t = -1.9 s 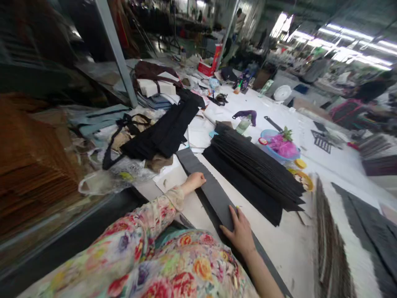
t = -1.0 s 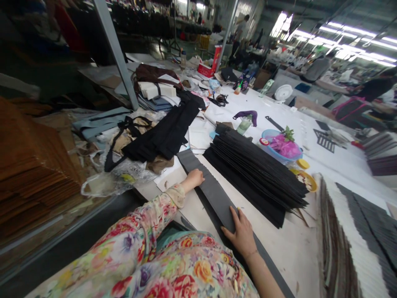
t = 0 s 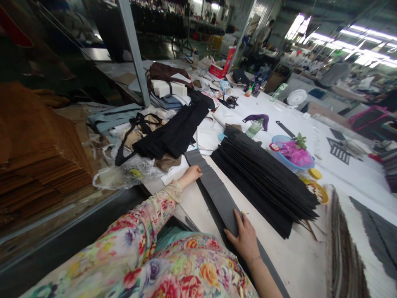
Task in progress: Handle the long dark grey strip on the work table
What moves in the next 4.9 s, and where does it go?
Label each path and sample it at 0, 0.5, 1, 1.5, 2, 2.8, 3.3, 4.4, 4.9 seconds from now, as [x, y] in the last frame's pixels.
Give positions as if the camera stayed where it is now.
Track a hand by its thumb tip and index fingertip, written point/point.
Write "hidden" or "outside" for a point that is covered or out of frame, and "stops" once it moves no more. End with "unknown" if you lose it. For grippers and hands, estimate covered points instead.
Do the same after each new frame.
left hand: [201, 175]/[200, 173] [202, 172]/[201, 173] [202, 173]/[201, 171] [205, 170]/[204, 172] [205, 172]/[202, 168] [202, 168]/[200, 169] stops

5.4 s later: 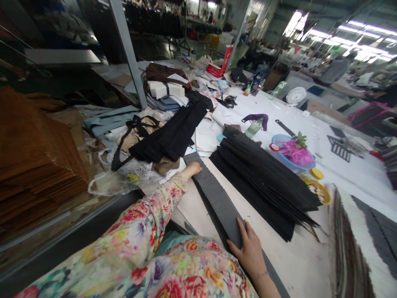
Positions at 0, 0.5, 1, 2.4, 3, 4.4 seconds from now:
left hand: [201, 169]/[200, 171] [200, 168]/[198, 170] [189, 163]/[190, 163] [198, 167]/[196, 168] [187, 167]/[187, 164] [191, 163]/[188, 159]
right hand: [232, 240]/[239, 220] [232, 238]/[238, 219] [231, 238]/[238, 219] [232, 240]/[240, 221] [239, 230]/[244, 218] [237, 221]/[237, 220]

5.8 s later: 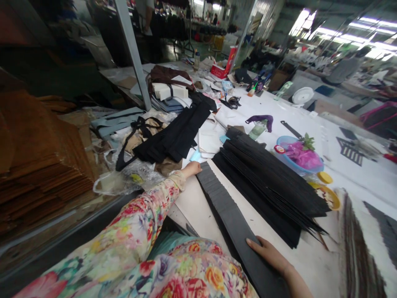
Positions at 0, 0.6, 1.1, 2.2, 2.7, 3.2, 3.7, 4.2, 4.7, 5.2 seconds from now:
stack of long dark grey fabric strips: [243, 238] [242, 237] [241, 236] [244, 242] [243, 239] [241, 234] [244, 237] [251, 240] [249, 247] [253, 254]
left hand: [201, 170]/[199, 171] [200, 168]/[199, 169] [198, 165]/[199, 164] [198, 170]/[198, 170] [199, 168]/[198, 166] [247, 240]/[253, 228] [244, 240]/[253, 228] [243, 251]/[258, 237] [234, 239]/[249, 234] [238, 260]/[236, 260]
right hand: [250, 239]/[250, 239] [248, 236]/[249, 238] [248, 237]/[250, 236] [253, 240]/[249, 250] [251, 239]/[249, 243] [250, 239]/[249, 243] [249, 252]/[250, 240] [244, 258]/[254, 240] [247, 266]/[261, 248] [249, 267]/[260, 256]

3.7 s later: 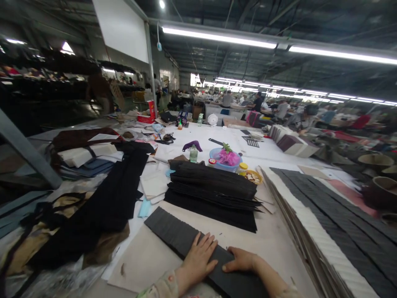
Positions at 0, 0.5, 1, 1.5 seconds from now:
stack of long dark grey fabric strips: [217, 260] [219, 259] [224, 268] [226, 272]
left hand: [217, 265]/[219, 244] [217, 277]/[223, 250] [209, 272]/[220, 253] [214, 293]/[219, 295]
right hand: [226, 272]/[225, 259] [222, 285]/[223, 256] [230, 291]/[233, 258] [228, 290]/[233, 267]

